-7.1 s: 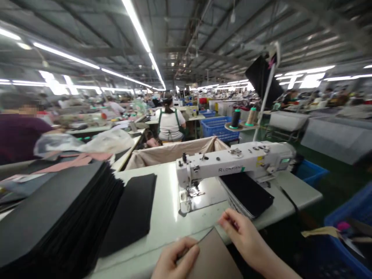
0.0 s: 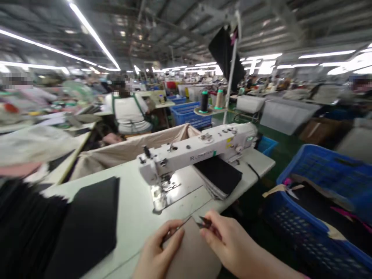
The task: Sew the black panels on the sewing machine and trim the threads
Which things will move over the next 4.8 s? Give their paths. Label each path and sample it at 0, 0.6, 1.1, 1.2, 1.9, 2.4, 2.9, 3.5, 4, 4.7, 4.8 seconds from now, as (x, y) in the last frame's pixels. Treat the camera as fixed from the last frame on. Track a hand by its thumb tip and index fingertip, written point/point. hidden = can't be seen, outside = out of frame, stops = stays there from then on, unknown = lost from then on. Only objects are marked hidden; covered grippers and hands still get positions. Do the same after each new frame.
black panel with beige backing: (192, 256) outside outside outside outside outside outside outside outside outside outside
small thread snips: (206, 224) (197, 233) (198, 235) (198, 235) (200, 235) (200, 235) (198, 236) (194, 237) (193, 241) (194, 246) (193, 246)
left hand: (184, 232)/(185, 229) (175, 235)/(184, 233) (178, 233)/(187, 234) (177, 233)/(187, 233) (183, 237)/(189, 236) (183, 238)/(189, 237) (184, 238)/(190, 243) (181, 246)/(184, 245) (180, 247)/(185, 246) (185, 250)/(188, 255) (185, 250)/(188, 256)
right hand: (205, 232)/(208, 234) (194, 241)/(198, 244) (196, 242)/(200, 245) (196, 243)/(199, 245) (199, 242)/(201, 244) (199, 242)/(201, 245) (198, 243)/(198, 244) (196, 242)/(199, 249) (195, 248)/(199, 253) (194, 251)/(197, 261) (194, 252)/(196, 259)

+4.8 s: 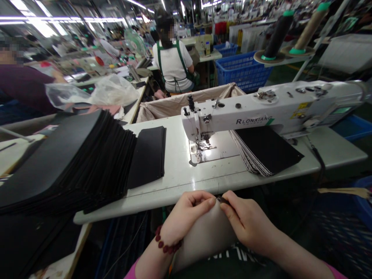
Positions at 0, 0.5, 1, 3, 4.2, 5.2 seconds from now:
black panel with beige backing: (208, 234) (208, 234) (210, 234) (180, 223) (159, 199) (175, 209)
small thread snips: (224, 201) (224, 199) (224, 200) (206, 184) (300, 240) (218, 188)
left hand: (216, 200)/(218, 205) (213, 200)/(215, 201) (213, 200)/(215, 203) (175, 193)/(172, 206) (130, 168)/(131, 173) (157, 175)/(158, 183)
right hand: (224, 206)/(224, 211) (227, 205)/(227, 208) (226, 207)/(227, 211) (187, 188)/(186, 182) (287, 230)/(293, 235) (202, 189)/(202, 182)

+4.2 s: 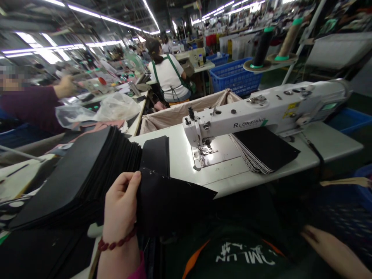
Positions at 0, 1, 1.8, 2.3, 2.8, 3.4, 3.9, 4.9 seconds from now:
black panel with beige backing: (170, 203) (186, 211) (200, 212) (207, 213) (209, 212) (211, 226) (212, 224) (205, 218)
small thread snips: (310, 235) (223, 188) (229, 177) (228, 181) (226, 186) (227, 196) (224, 190) (241, 188)
left hand: (143, 176)/(143, 181) (167, 180)/(168, 188) (191, 184)/(190, 195) (199, 188)/(199, 197) (197, 187)/(198, 195) (202, 198)/(207, 193) (201, 195)/(205, 193) (179, 192)/(181, 189)
right hand: (296, 226)/(302, 231) (209, 191)/(208, 184) (217, 176)/(216, 178) (213, 179)/(214, 177) (215, 185)/(213, 179) (216, 196)/(212, 197) (217, 191)/(216, 191) (230, 197)/(231, 193)

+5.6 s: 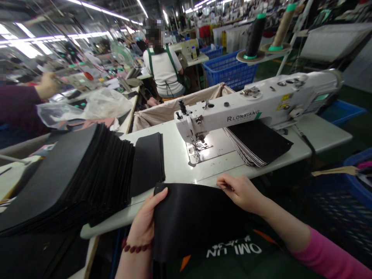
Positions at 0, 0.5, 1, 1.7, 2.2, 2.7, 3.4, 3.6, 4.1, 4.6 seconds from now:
black panel with beige backing: (196, 219) (198, 221) (201, 225) (188, 216) (186, 209) (186, 235) (188, 191) (188, 187) (192, 183) (191, 182)
small thread snips: (227, 185) (231, 186) (235, 187) (239, 185) (246, 179) (226, 181) (205, 160) (204, 162) stops
right hand: (221, 188)/(220, 188) (219, 188)/(220, 195) (221, 194)/(220, 197) (227, 196)/(230, 196) (236, 189)/(228, 185) (219, 182)/(218, 186) (209, 160)/(200, 154) stops

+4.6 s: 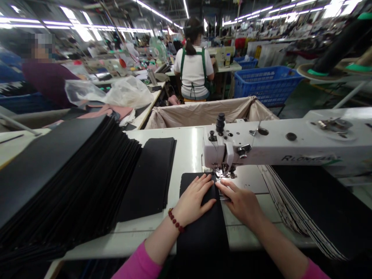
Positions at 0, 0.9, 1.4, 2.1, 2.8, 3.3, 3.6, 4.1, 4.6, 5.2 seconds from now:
black panel with beige backing: (202, 222) (204, 222) (204, 222) (204, 221) (203, 221) (203, 222) (203, 222) (204, 220) (204, 216) (203, 206)
small thread snips: (225, 199) (225, 199) (225, 199) (243, 174) (245, 170) (245, 171) (244, 172) (223, 197) stops
right hand: (227, 197)/(217, 183) (230, 196)/(217, 183) (229, 196)/(217, 183) (232, 170)/(236, 175) (233, 165)/(238, 171) (233, 165)/(238, 171) (230, 171)/(234, 176) (224, 195)/(216, 184) stops

